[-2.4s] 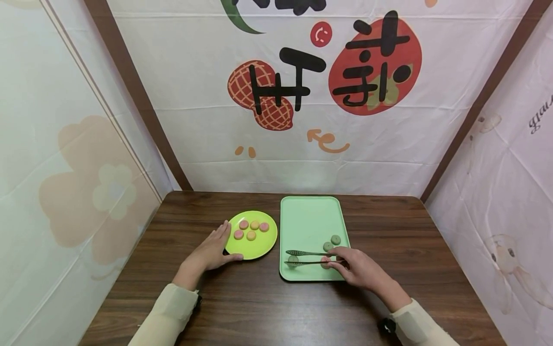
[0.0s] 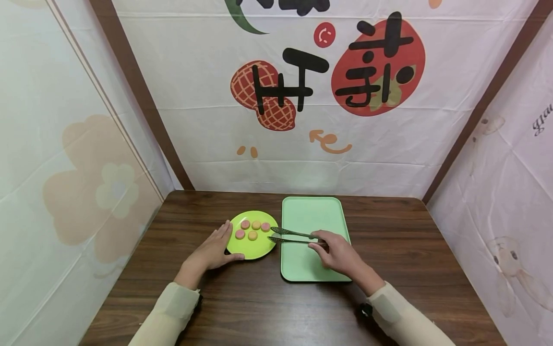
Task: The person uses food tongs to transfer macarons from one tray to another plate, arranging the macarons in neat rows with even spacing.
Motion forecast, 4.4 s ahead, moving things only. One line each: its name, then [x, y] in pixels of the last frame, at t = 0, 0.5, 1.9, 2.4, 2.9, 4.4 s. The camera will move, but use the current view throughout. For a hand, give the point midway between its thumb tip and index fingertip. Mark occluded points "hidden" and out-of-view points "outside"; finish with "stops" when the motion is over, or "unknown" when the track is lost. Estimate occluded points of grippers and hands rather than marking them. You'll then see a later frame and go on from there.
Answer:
dark green food tongs: [297, 237] [290, 234] [284, 235] [284, 235] [285, 234] [316, 234]
right hand: [298, 241] [291, 238] [282, 238] [282, 238] [283, 237] [316, 240]

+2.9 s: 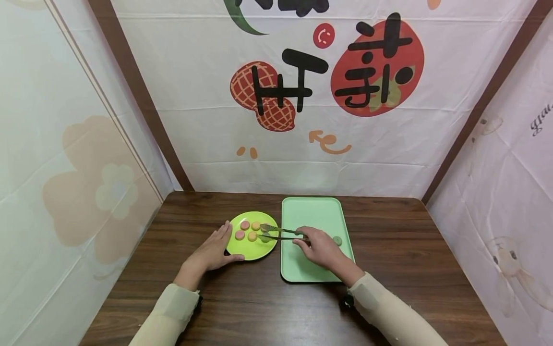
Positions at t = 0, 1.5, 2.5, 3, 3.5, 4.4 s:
dark green food tongs: [284, 235] [316, 234] [332, 240] [340, 243] [345, 246] [348, 249]
right hand: [283, 238] [316, 240] [333, 246] [342, 250] [346, 254] [350, 258]

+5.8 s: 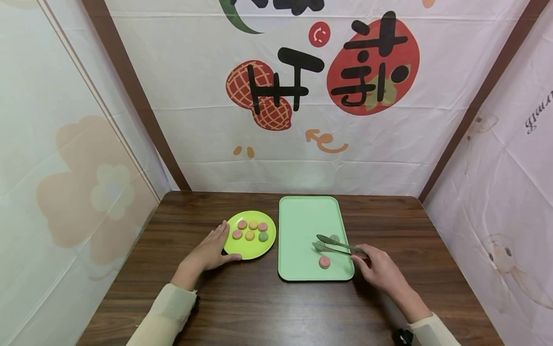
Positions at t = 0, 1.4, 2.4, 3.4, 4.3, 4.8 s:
dark green food tongs: [339, 246] [344, 250] [333, 246] [309, 242] [286, 239] [276, 238]
green macaron: [321, 246] [320, 247] [309, 241] [286, 237] [262, 236] [254, 236]
right hand: [340, 254] [345, 258] [335, 253] [312, 250] [287, 244] [278, 243]

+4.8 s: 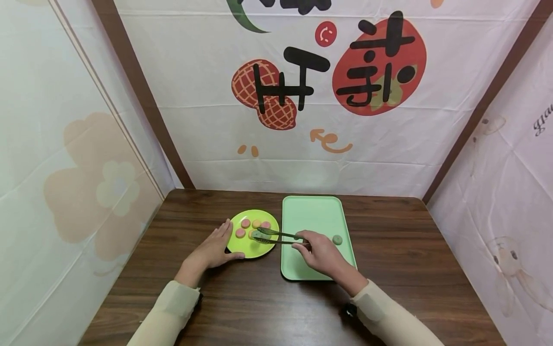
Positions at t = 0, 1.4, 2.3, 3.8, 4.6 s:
dark green food tongs: [280, 237] [261, 241] [256, 241] [273, 235] [295, 236]
green macaron: [257, 235] [238, 241] stops
right hand: [281, 242] [260, 246] [255, 245] [272, 240] [293, 241]

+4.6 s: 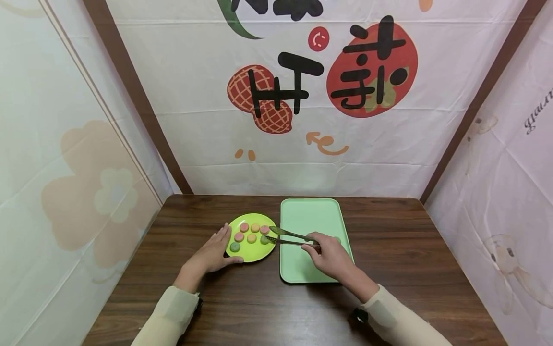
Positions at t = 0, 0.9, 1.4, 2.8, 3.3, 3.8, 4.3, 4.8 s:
dark green food tongs: [293, 238] [315, 237] [325, 243] [341, 256] [343, 260] stops
right hand: [291, 244] [315, 244] [326, 249] [345, 260] [348, 264] stops

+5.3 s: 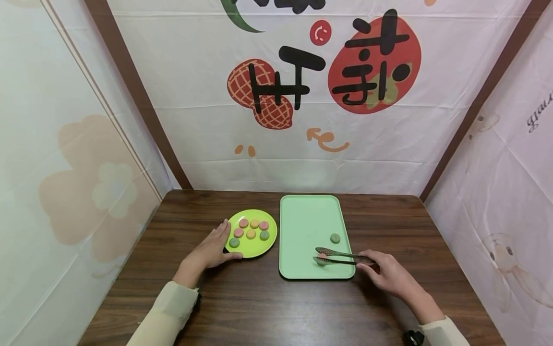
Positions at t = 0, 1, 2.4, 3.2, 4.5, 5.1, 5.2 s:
dark green food tongs: [340, 258] [329, 247] [308, 235] [294, 233] [272, 239] [267, 241] [267, 241]
pink macaron: [322, 257] [311, 245] [290, 234] [275, 232] [254, 238] [251, 242] [250, 245]
right hand: [346, 262] [332, 253] [310, 241] [295, 238] [272, 243] [268, 245] [267, 245]

